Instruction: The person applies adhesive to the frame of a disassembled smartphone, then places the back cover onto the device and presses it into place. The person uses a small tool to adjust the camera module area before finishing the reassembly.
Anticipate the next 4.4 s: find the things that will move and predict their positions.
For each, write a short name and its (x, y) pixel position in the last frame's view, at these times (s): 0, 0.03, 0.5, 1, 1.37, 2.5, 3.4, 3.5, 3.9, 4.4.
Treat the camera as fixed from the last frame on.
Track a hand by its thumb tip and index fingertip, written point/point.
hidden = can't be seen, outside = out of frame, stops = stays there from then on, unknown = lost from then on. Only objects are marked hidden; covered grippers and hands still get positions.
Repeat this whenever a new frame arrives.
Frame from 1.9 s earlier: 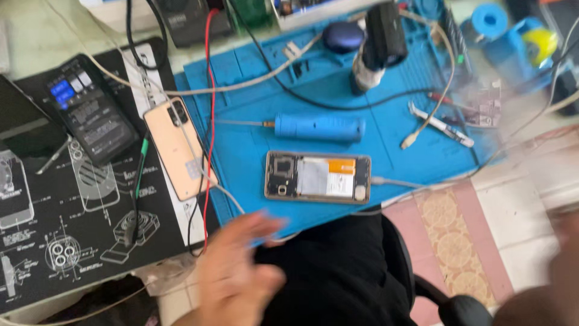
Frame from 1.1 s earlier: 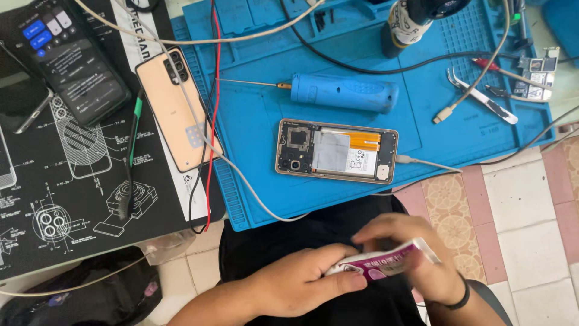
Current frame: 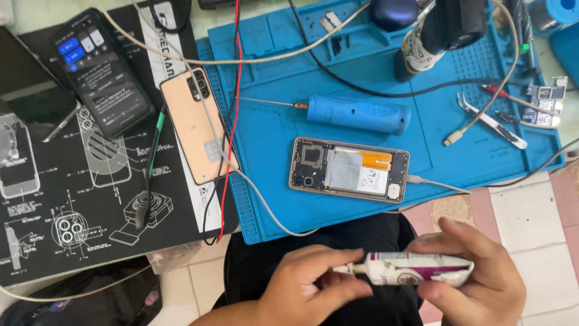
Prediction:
white and purple glue tube: (414, 269) (414, 270) (400, 237) (404, 260) (407, 281) (407, 268) (494, 238) (503, 235) (409, 145) (412, 130)
small white glue cap: (342, 268) (341, 269) hidden hidden hidden (336, 266) (199, 281) (183, 283) (177, 199) (184, 200)
left hand: (364, 297)/(361, 258) (361, 294)/(357, 259) (352, 256)/(345, 251) (373, 270)/(361, 270) (356, 303)/(354, 294) (344, 287)/(331, 255) (215, 261)/(211, 252) (215, 270)/(208, 251) (198, 196)/(183, 183) (203, 192)/(190, 182)
right hand: (420, 292)/(430, 231) (420, 295)/(424, 235) (396, 242)/(369, 220) unknown

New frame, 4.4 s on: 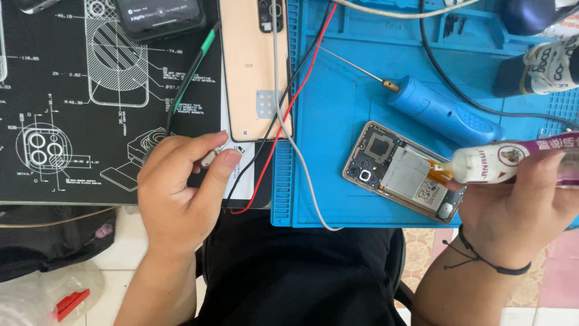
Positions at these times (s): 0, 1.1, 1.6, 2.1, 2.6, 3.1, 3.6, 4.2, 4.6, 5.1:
white and purple glue tube: (516, 162) (425, 158) (413, 167) (414, 167) (420, 165) (423, 167) (427, 163) (433, 157) (436, 155) (439, 151)
right hand: (520, 163)/(559, 123) (434, 168)/(444, 146) (410, 164)/(426, 154) (413, 162)/(431, 153) (421, 160)/(436, 160) (428, 162)/(440, 163) (435, 157)/(444, 162) (441, 150)/(452, 151) (444, 147)/(453, 155) (450, 143)/(455, 152)

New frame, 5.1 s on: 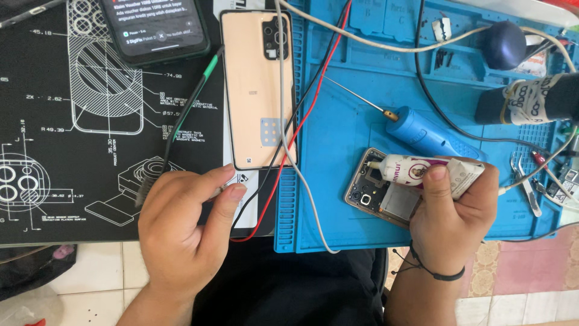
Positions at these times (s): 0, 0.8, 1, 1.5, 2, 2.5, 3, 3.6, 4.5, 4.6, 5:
white and purple glue tube: (430, 173) (434, 168) (434, 169) (438, 173) (448, 178) (459, 183) (469, 191) (477, 197) (497, 211) (498, 212) (502, 221)
small white glue cap: (218, 191) (215, 193) (211, 196) (208, 197) (203, 198) (202, 196) (197, 194) (183, 193) (169, 181) (167, 181) (162, 181)
left hand: (241, 186)/(229, 170) (237, 190)/(225, 175) (234, 191)/(222, 176) (230, 192)/(217, 178) (226, 192)/(214, 178) (225, 191)/(211, 177) (220, 190)/(206, 175) (207, 187)/(194, 174) (192, 176)/(177, 163) (191, 174)/(177, 162) (186, 172)/(172, 163)
right hand: (440, 167)/(443, 174) (445, 163)/(449, 170) (446, 161)/(448, 174) (448, 168)/(451, 181) (460, 169)/(465, 175) (470, 175)/(478, 170) (485, 180)/(486, 187) (491, 189)/(493, 196) (510, 200)/(516, 199) (511, 202)/(519, 200) (515, 213)/(519, 214)

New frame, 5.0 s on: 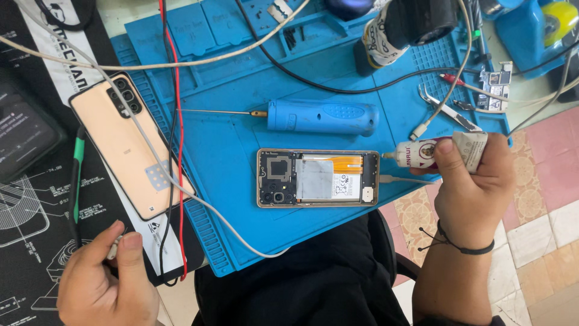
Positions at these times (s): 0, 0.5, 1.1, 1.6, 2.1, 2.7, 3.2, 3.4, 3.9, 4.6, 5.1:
white and purple glue tube: (439, 153) (439, 168) (436, 186) (433, 199) (427, 202) (418, 197) (408, 194) (406, 192) (396, 189) (383, 185) (355, 181)
small white glue cap: (114, 249) (113, 250) (109, 250) (105, 249) (106, 249) (114, 251) (118, 252) (121, 253) (127, 252) (131, 252) (136, 251)
left hand: (134, 232)/(120, 229) (132, 237)/(119, 232) (128, 239)/(116, 234) (123, 241)/(113, 235) (124, 241)/(112, 233) (133, 238)/(119, 233) (140, 237)/(123, 233) (144, 237)/(126, 233) (149, 236)/(131, 234) (154, 234)/(137, 233) (159, 233)/(141, 229)
right hand: (445, 141)/(451, 139) (444, 157)/(452, 150) (439, 174)/(448, 180) (436, 190)/(451, 188) (428, 194)/(439, 197) (421, 190)/(433, 180) (413, 189)/(423, 176) (408, 183)/(418, 184) (397, 182)/(409, 180) (388, 179)/(398, 176) (357, 174)/(368, 165)

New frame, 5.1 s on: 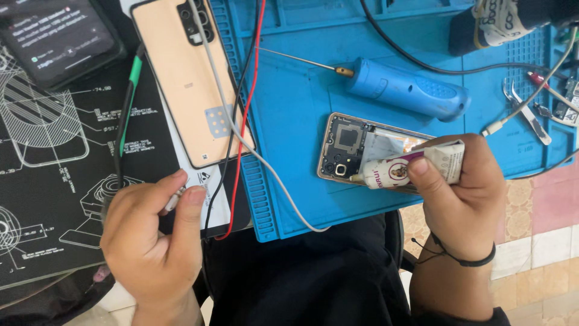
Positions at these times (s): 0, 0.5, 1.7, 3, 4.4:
white and purple glue tube: (412, 168) (410, 167) (394, 160) (435, 186) (399, 187)
small white glue cap: (174, 200) (176, 201) (187, 200) (299, 231) (293, 250)
left hand: (198, 185)/(181, 178) (202, 187)/(183, 178) (210, 190)/(191, 178) (295, 250)/(281, 239) (314, 250)/(289, 248)
right hand: (419, 162)/(429, 155) (415, 160)/(424, 158) (398, 153)/(410, 151) (429, 219)/(427, 177) (386, 215)/(390, 172)

